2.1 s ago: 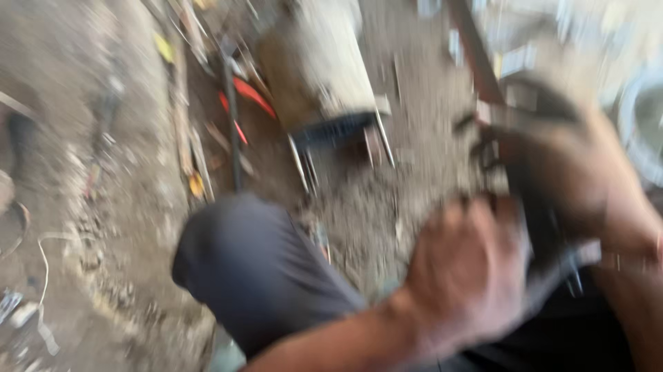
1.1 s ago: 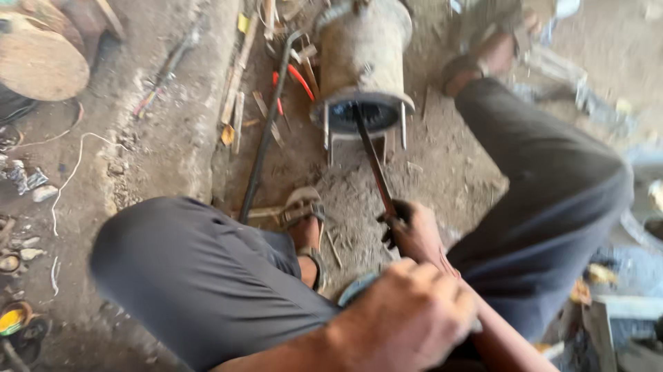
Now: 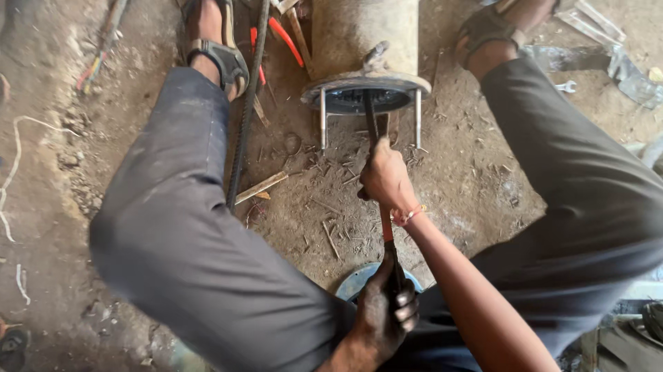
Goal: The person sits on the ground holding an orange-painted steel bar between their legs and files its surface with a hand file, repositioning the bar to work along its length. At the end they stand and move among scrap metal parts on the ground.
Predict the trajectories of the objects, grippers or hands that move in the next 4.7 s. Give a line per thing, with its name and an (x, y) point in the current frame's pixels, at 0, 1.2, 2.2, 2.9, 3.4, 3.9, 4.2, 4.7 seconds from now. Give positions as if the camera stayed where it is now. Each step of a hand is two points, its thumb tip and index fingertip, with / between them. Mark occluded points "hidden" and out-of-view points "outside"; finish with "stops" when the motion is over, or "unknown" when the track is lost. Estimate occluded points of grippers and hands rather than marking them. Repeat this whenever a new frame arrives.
orange hacksaw blade with black taped grip: (381, 191) (366, 181) (357, 99) (318, 221) (343, 217) (345, 217) (346, 215) (352, 194)
left hand: (382, 254)/(394, 284) (371, 235)/(373, 261) (355, 151)/(365, 167) (308, 331)/(287, 352) (341, 320)/(329, 354) (346, 319)/(336, 350) (346, 316)/(336, 350) (358, 295)/(351, 327)
right hand: (371, 163)/(380, 155) (359, 170)/(374, 143) (358, 158)/(381, 138) (322, 176)/(340, 152) (342, 176)/(360, 149) (343, 178)/(360, 149) (345, 176)/(361, 147) (348, 160)/(363, 136)

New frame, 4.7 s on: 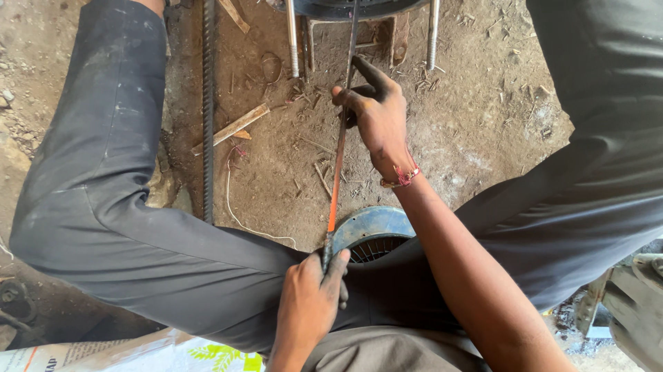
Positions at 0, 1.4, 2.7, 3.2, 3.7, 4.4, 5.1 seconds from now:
orange hacksaw blade with black taped grip: (342, 134) (341, 147) (337, 12) (345, 124) (351, 133) (333, 89) (334, 159)
left hand: (348, 249)/(341, 279) (365, 293)/(334, 277) (343, 105)/(342, 106) (370, 255)/(348, 252) (391, 259)/(367, 255) (360, 187)/(345, 190) (370, 293)/(346, 292)
right hand: (337, 90)/(357, 55) (335, 134)/(343, 98) (353, 64)/(372, 46) (350, 100)/(357, 54) (352, 103)/(357, 56) unknown

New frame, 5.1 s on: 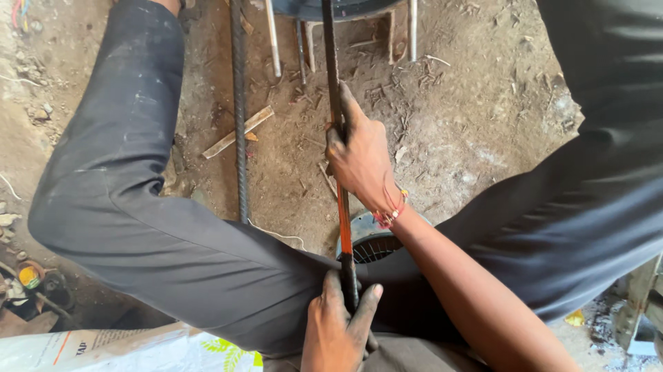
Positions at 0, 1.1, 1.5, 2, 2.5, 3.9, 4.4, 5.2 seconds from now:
orange hacksaw blade with black taped grip: (339, 150) (329, 38) (337, 155) (343, 130) (342, 125) (327, 156) (323, 184) (317, 157)
left hand: (378, 286)/(355, 286) (355, 150)/(337, 157) (377, 295)/(339, 284) (390, 267)/(356, 265) (391, 261)/(365, 263) (351, 308)/(319, 295) (317, 348)/(294, 338) (353, 297)/(315, 286)
right hand: (335, 126)/(339, 79) (345, 56)/(365, 29) (329, 97)/(343, 60) (328, 74)/(337, 38) (327, 68)/(334, 33) (348, 65)/(344, 68) (321, 62)/(317, 22) (308, 79)/(314, 46)

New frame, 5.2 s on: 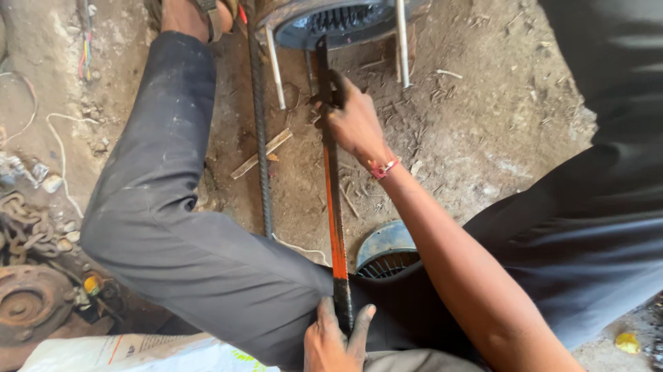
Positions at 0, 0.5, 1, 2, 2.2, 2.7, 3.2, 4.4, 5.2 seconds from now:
orange hacksaw blade with black taped grip: (331, 176) (336, 173) (339, 157) (341, 108) (335, 61) (336, 76) (340, 149) (343, 121) (339, 9)
left hand: (371, 312)/(335, 300) (376, 298)/(346, 293) (382, 284)/(355, 288) (377, 201)/(360, 210) (366, 144)/(355, 156) (366, 159)/(351, 168) (381, 281)/(336, 264) (392, 229)/(365, 236) (367, 82)/(350, 89)
right hand: (320, 103)/(325, 73) (323, 96)/(325, 64) (320, 85)/(330, 50) (324, 69)/(339, 50) (328, 59)/(346, 44) (335, 45)/(342, 25) (333, 88)/(342, 44) (327, 85)/(340, 53) (344, 32)/(366, 1)

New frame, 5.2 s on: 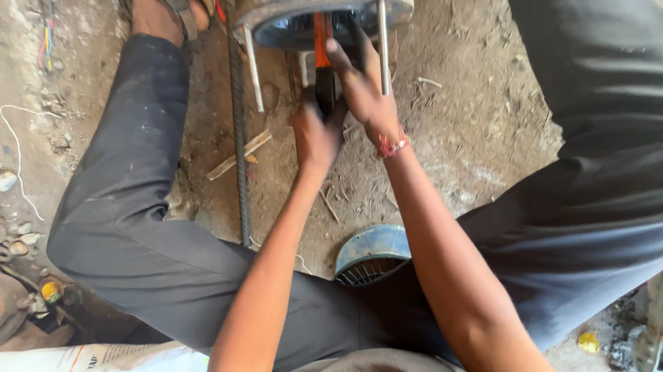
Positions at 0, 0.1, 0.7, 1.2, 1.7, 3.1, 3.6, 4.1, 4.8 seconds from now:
orange hacksaw blade with black taped grip: (322, 19) (321, 29) (325, 118) (331, 130) (325, 156) (301, 59) (316, 148) (314, 162) (314, 140)
left hand: (349, 92)/(332, 97) (357, 130)/(336, 139) (383, 232)/(362, 242) (384, 244)/(365, 257) (375, 276)/(358, 281) (337, 125)/(326, 125) (373, 284)/(358, 284) (373, 293)/(360, 287) (360, 252)/(341, 255)
right hand: (327, 43)/(349, 11) (327, 50)/(349, 12) (327, 116)/(335, 61) (325, 129)/(336, 77) (323, 152)/(330, 100) (330, 57)/(323, 55) (305, 125)/(310, 87) (301, 139)/(304, 110) (308, 121)/(310, 94)

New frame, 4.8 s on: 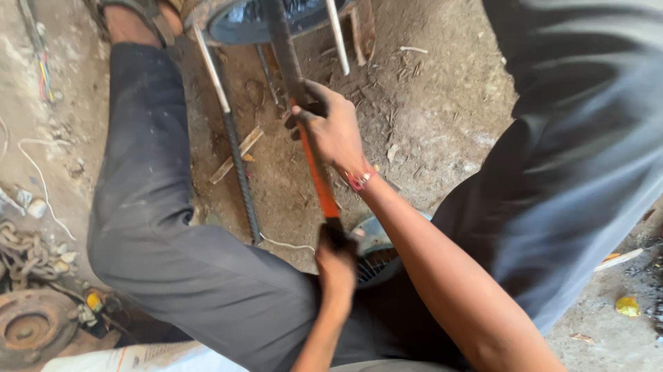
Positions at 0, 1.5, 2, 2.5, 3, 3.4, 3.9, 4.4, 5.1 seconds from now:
orange hacksaw blade with black taped grip: (304, 129) (263, 19) (298, 118) (294, 117) (304, 144) (307, 158) (301, 158) (284, 103) (281, 60)
left hand: (367, 234)/(348, 239) (300, 77)/(295, 65) (365, 221)/(347, 226) (355, 216)/(346, 217) (362, 234)/(340, 237) (358, 247)/(341, 242) (357, 244)/(340, 237) (337, 190)/(328, 190) (268, 25)/(264, 20)
right hand: (293, 111)/(291, 84) (300, 49)/(310, 32) (284, 86)/(295, 44) (273, 88)/(279, 42) (296, 116)/(300, 78) (300, 137)/(299, 104) (293, 137)/(291, 102) (288, 89)/(300, 56) (308, 44)/(302, 60)

